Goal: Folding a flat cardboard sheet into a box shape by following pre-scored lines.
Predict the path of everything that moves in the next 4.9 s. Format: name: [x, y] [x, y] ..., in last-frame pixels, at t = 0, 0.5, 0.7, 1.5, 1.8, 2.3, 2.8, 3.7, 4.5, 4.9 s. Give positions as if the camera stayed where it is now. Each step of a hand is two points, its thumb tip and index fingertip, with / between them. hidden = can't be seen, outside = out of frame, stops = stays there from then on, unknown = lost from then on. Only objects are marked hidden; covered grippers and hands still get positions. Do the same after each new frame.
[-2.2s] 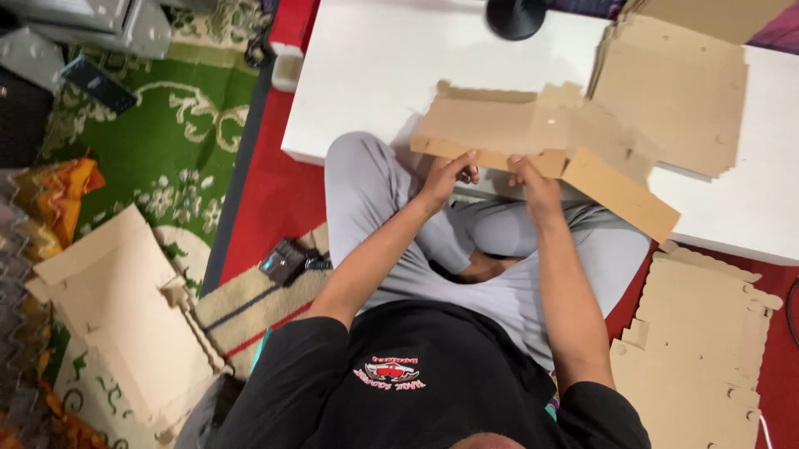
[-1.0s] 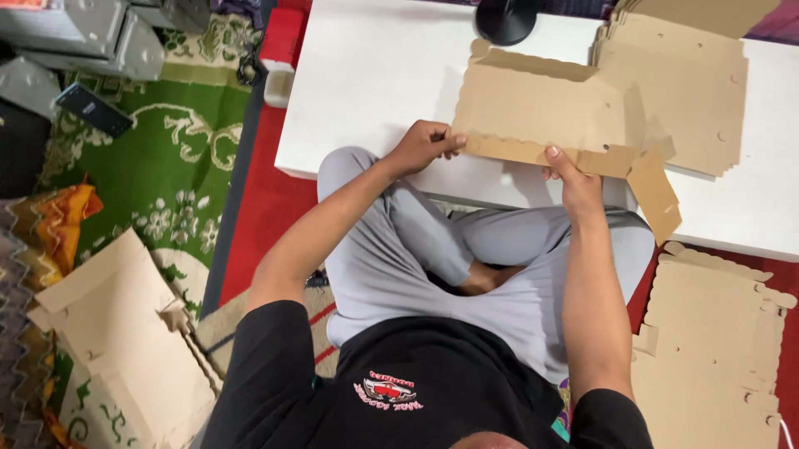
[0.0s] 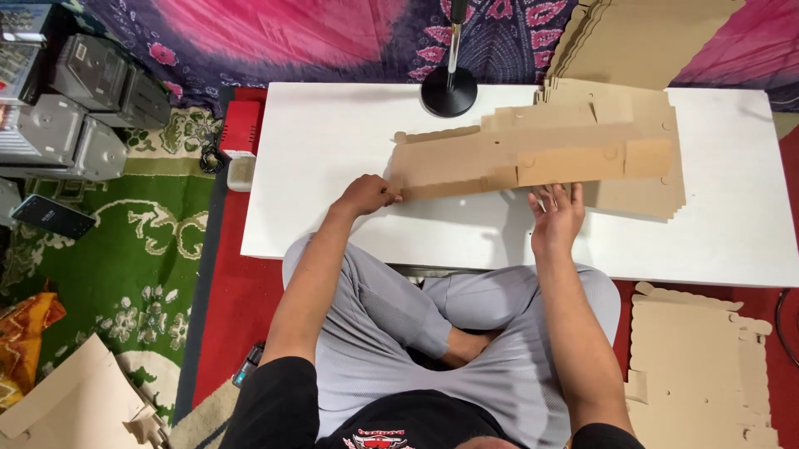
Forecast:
left hand: [398, 198]/[391, 206] [397, 201]/[390, 209] [396, 200]/[386, 207] [387, 187]/[385, 189] [396, 186]/[393, 182] [409, 188]/[417, 157] [426, 210]/[421, 197] [397, 168]/[395, 168] [434, 226]/[435, 205] [432, 214]/[428, 216]
right hand: [557, 187]/[568, 175] [554, 185]/[562, 178] [554, 188]/[562, 178] [550, 190]/[557, 183] [549, 191]/[556, 182] [547, 196]/[553, 175] [536, 188]/[534, 171] [465, 234]/[479, 177] [522, 195]/[517, 167] [521, 187]/[513, 168]

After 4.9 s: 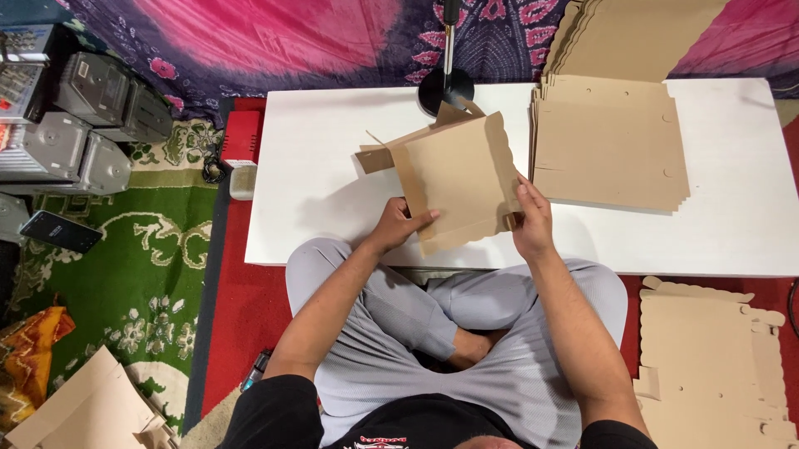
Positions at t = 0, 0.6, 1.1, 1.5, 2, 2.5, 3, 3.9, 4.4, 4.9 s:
left hand: [432, 216]/[429, 218] [415, 198]/[422, 191] [399, 186]/[399, 179] [389, 181]/[381, 158] [378, 174]/[382, 161] [382, 175]/[386, 164] [392, 185]/[394, 174] [399, 207]/[414, 190] [430, 240]/[424, 212] [422, 220]/[407, 215]
right hand: [520, 185]/[512, 167] [525, 188]/[532, 167] [525, 186]/[526, 168] [514, 214]/[517, 173] [484, 267]/[507, 172] [484, 243]/[502, 183] [493, 224]/[505, 198] [500, 210]/[503, 207] [507, 212]/[500, 194] [492, 225]/[490, 195]

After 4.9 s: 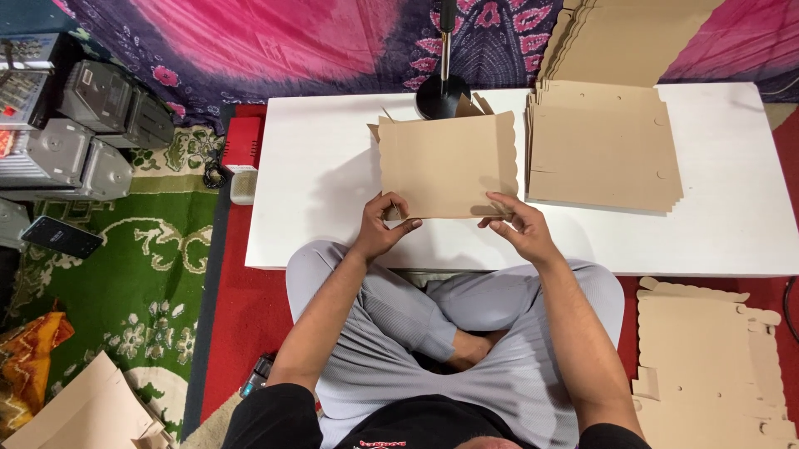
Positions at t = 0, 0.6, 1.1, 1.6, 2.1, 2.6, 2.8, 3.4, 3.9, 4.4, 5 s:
left hand: [421, 221]/[406, 215] [421, 217]/[404, 215] [426, 215]/[405, 218] [424, 206]/[411, 195] [420, 203]/[409, 199] [437, 215]/[391, 174] [448, 225]/[421, 197] [448, 233]/[454, 246] [436, 247]/[444, 261] [410, 244]/[424, 263] [404, 246]/[411, 256]
right hand: [490, 225]/[488, 195] [493, 219]/[509, 200] [496, 210]/[508, 212] [495, 203]/[506, 206] [503, 196]/[518, 191] [477, 207]/[482, 204] [453, 221]/[459, 219] [455, 226]/[460, 243] [490, 223]/[492, 230] [465, 244]/[469, 251] [454, 243]/[459, 247]

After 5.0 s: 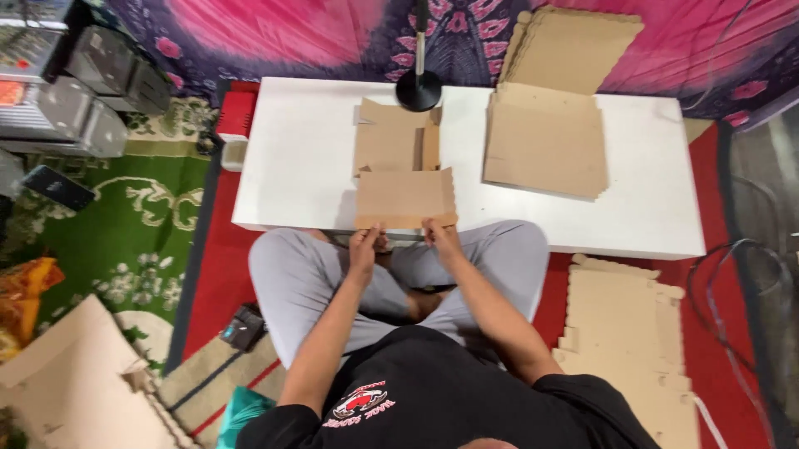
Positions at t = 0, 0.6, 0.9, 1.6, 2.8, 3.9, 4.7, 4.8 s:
left hand: [379, 222]/[385, 232] [380, 222]/[384, 240] [399, 236]/[398, 253] [394, 240]/[389, 259] [397, 246]/[387, 266] [396, 249]/[387, 261] [405, 259]/[403, 256] [405, 261]/[403, 256]
right hand: [423, 222]/[426, 226] [412, 226]/[412, 237] [402, 241]/[403, 256] [441, 230]/[440, 243] [412, 241]/[417, 248] [446, 235]/[449, 244] [424, 244]/[426, 255] [426, 240]/[428, 254]

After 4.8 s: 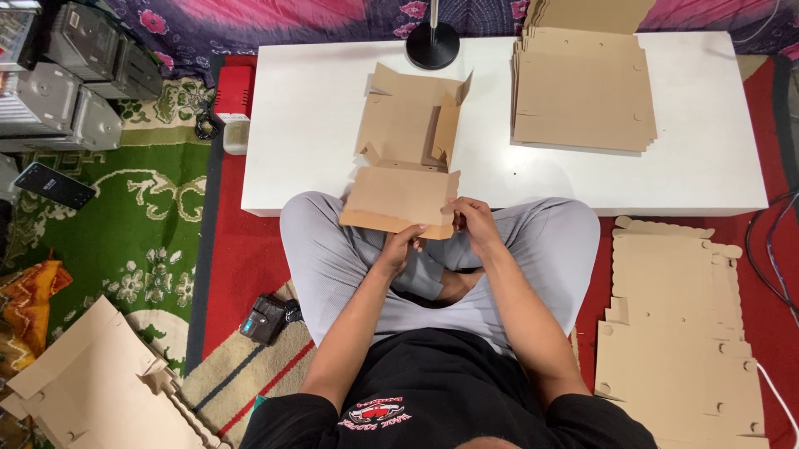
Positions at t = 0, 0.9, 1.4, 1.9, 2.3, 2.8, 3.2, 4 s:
left hand: [425, 228]/[422, 222] [419, 217]/[414, 216] [418, 224]/[407, 204] [411, 223]/[399, 200] [427, 247]/[415, 219] [417, 240]/[409, 236] [409, 233]/[401, 234] [424, 216]/[428, 219]
right hand: [451, 198]/[454, 213] [466, 200]/[460, 200] [504, 197]/[476, 182] [488, 206]/[466, 192] [457, 191]/[458, 193] [453, 210]/[448, 227] [467, 198]/[466, 225] [475, 196]/[466, 224]

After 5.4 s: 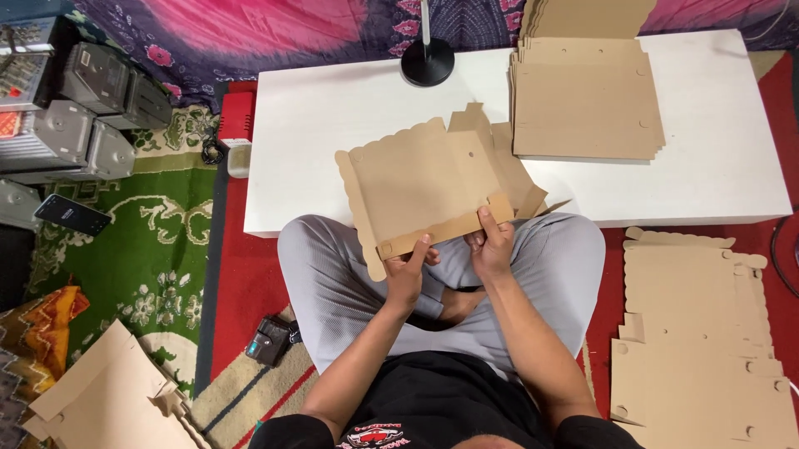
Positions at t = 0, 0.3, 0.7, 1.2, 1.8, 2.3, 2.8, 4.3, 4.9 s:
left hand: [426, 235]/[429, 241] [453, 229]/[455, 250] [447, 224]/[449, 248] [429, 169]/[447, 186] [390, 142]/[405, 154] [380, 137]/[394, 151] [375, 135]/[388, 150] [416, 136]/[417, 149] [408, 128]/[410, 141]
right hand: [483, 208]/[480, 227] [460, 213]/[454, 241] [449, 219]/[450, 243] [506, 162]/[486, 188] [443, 137]/[439, 156] [449, 138]/[447, 147] [471, 134]/[468, 148] [479, 131]/[480, 146] [481, 121]/[484, 131]

